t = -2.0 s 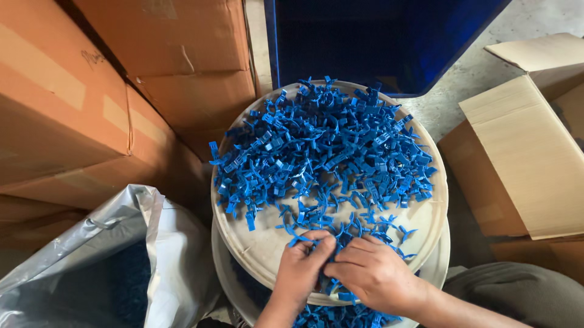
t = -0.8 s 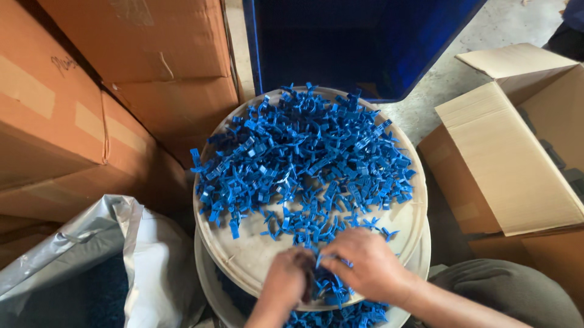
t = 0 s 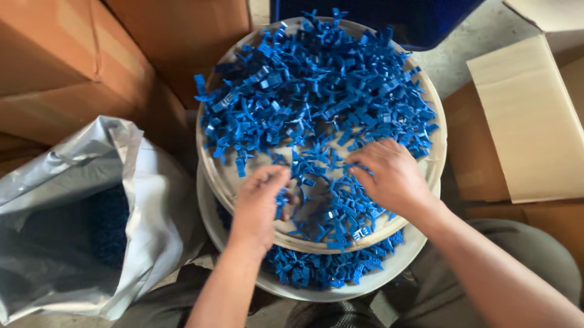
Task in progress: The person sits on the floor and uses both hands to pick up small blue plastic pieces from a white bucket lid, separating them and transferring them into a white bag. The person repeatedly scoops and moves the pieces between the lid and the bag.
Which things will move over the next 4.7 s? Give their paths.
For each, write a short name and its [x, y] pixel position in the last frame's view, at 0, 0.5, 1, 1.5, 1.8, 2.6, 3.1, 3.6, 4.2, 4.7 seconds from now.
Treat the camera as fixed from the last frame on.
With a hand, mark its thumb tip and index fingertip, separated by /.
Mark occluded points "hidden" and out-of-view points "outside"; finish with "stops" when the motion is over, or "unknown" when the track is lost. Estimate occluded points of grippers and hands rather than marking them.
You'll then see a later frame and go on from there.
handful of blue plastic pieces: [282, 197] [313, 191] [265, 199] [62, 229] hidden hidden hidden hidden hidden hidden
handful of blue plastic pieces: hidden hidden hidden hidden hidden hidden [303, 214] [315, 220] [317, 236] [305, 232]
left hand: [285, 175]/[287, 176] [324, 191]/[323, 191] [269, 169]/[274, 170] [38, 199]/[40, 199] [140, 212]/[113, 207] [331, 241]/[337, 236] [313, 209]/[312, 204] [311, 217]/[307, 207] [323, 223]/[324, 212] [326, 221]/[325, 224]
right hand: [353, 171]/[350, 162] [336, 212]/[334, 201] [356, 184]/[358, 177] [326, 171]/[318, 152] [321, 191]/[317, 173] [359, 246]/[350, 231] [357, 221]/[351, 218] [333, 242]/[341, 231] [387, 197]/[388, 189] [346, 252]/[349, 245]

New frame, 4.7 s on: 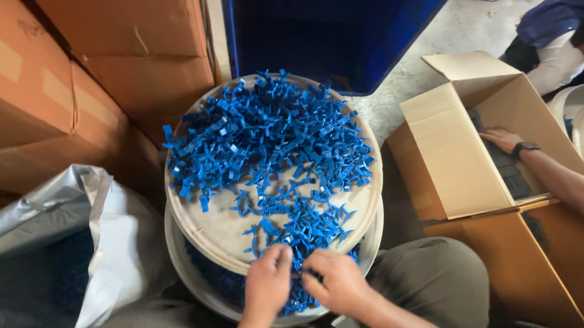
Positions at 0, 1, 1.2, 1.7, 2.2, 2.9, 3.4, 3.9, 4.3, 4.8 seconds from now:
handful of blue plastic pieces: [270, 260] [246, 255] [248, 254] [261, 255] [271, 251] [286, 260] [265, 249] [276, 256] [279, 258] [251, 248]
left hand: [288, 248]/[289, 251] [255, 241]/[257, 241] [259, 242]/[260, 241] [281, 247]/[274, 241] [281, 249]/[285, 252] [287, 259]/[289, 258] [270, 243]/[269, 238] [286, 246]/[289, 252] [274, 247]/[274, 244] [254, 233]/[260, 238]
right hand: [306, 276]/[309, 269] [285, 206]/[279, 196] [293, 205]/[290, 199] [307, 215]/[313, 207] [301, 248]/[300, 230] [293, 262]/[295, 251] [278, 216]/[275, 204] [295, 260]/[293, 252] [291, 262]/[292, 257] [278, 222]/[292, 214]

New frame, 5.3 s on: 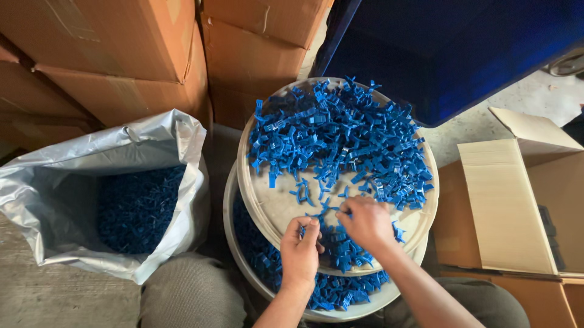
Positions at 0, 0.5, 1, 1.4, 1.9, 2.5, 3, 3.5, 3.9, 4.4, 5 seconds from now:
handful of blue plastic pieces: [306, 232] [312, 240] [332, 248] [328, 250] [286, 233] [282, 227] [303, 233] [295, 228] [283, 228] [325, 250] [295, 244]
left hand: [315, 221]/[317, 225] [319, 226]/[319, 228] [346, 244]/[348, 246] [331, 238]/[329, 242] [280, 212]/[277, 208] [289, 213]/[288, 212] [319, 220]/[319, 227] [305, 216]/[310, 224] [294, 214]/[292, 210] [335, 244]/[328, 251] [294, 220]/[296, 219]
right hand: [338, 214]/[346, 211] [336, 212]/[337, 200] [354, 259]/[354, 249] [350, 263]/[352, 258] [338, 212]/[339, 204] [307, 231]/[313, 232] [325, 241]/[331, 237] [312, 214]/[318, 200] [315, 222]/[316, 207] [342, 270]/[344, 256] [387, 239]/[396, 224]

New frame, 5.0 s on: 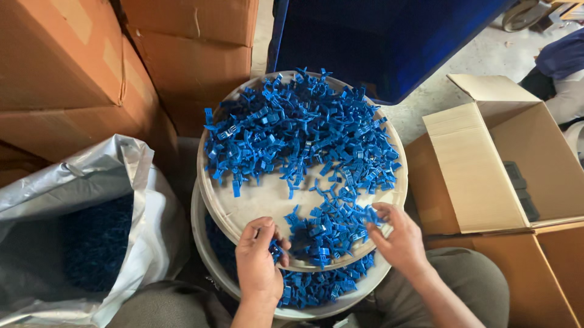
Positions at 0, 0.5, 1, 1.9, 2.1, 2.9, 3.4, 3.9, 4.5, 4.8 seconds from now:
handful of blue plastic pieces: [274, 248] [87, 231] hidden hidden hidden hidden hidden hidden hidden hidden
small heap of blue plastic pieces: [330, 230] [330, 230] [325, 238] [312, 251] [317, 258] [310, 254] [308, 257] [301, 245] [280, 275] [256, 281]
left hand: [269, 224]/[271, 222] [50, 209]/[60, 214] [139, 197]/[122, 196] [318, 226]/[309, 204] [321, 237]/[314, 223] [274, 214]/[266, 204] [294, 225]/[284, 201] [304, 236]/[300, 203] [296, 247]/[300, 227] [282, 253]/[288, 241]
right hand: [370, 225]/[377, 207] [345, 253]/[348, 209] [340, 257]/[334, 219] [327, 253]/[319, 221] [335, 272]/[323, 254] [352, 310]/[341, 304] [338, 277]/[340, 243] [306, 248]/[304, 214] [302, 268]/[303, 244] [305, 282]/[294, 270]

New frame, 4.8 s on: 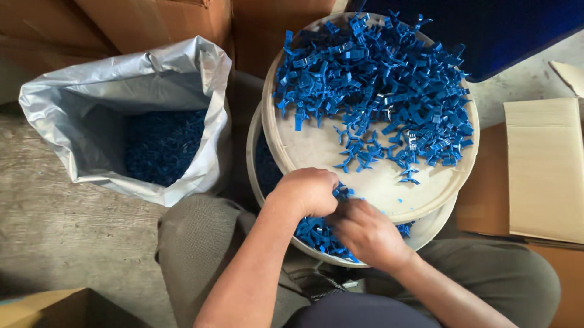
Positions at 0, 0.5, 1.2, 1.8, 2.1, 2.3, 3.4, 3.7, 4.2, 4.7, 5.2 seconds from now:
left hand: [324, 202]/[330, 193] [317, 144]/[309, 133] [327, 138]/[322, 129] [311, 137]/[306, 131] [312, 134]/[306, 129] [316, 137]/[311, 131] [339, 166]/[327, 153] [352, 180]/[339, 175] [343, 162]/[345, 173] [349, 171]/[337, 175] [347, 165]/[347, 171]
right hand: [340, 235]/[332, 221] [367, 273]/[357, 253] [302, 238]/[312, 236] [281, 200]/[285, 179] [296, 231]/[295, 201] [329, 248]/[326, 226] [381, 206]/[371, 188] [381, 199]/[370, 182] [369, 201]/[372, 179] [350, 189]/[353, 179] [357, 192]/[364, 174]

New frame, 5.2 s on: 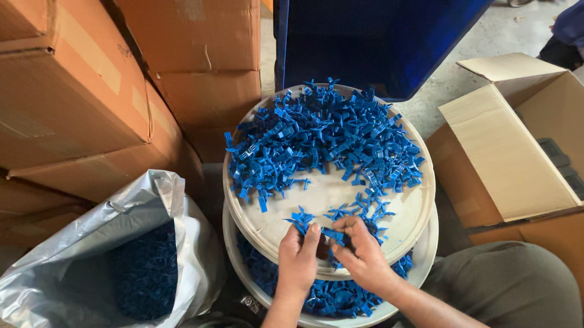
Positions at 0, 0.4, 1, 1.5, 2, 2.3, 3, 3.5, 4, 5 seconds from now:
handful of blue plastic pieces: [305, 223] [310, 226] [313, 228] [322, 250] [323, 249] [290, 238] [288, 234] [325, 243] [317, 247] [292, 239]
left hand: [315, 226]/[318, 231] [319, 228]/[323, 230] [323, 233]/[324, 233] [333, 263]/[331, 261] [323, 252]/[319, 251] [292, 224]/[296, 225] [304, 228]/[305, 226] [331, 251]/[327, 236] [325, 245]/[319, 249] [298, 228]/[299, 225]
right hand: [334, 247]/[335, 228] [334, 254]/[330, 234] [353, 253]/[342, 233] [335, 263]/[335, 250] [344, 254]/[346, 243] [360, 249]/[356, 227] [324, 217]/[335, 214] [328, 241]/[334, 258] [333, 242]/[340, 232] [363, 204]/[360, 191]

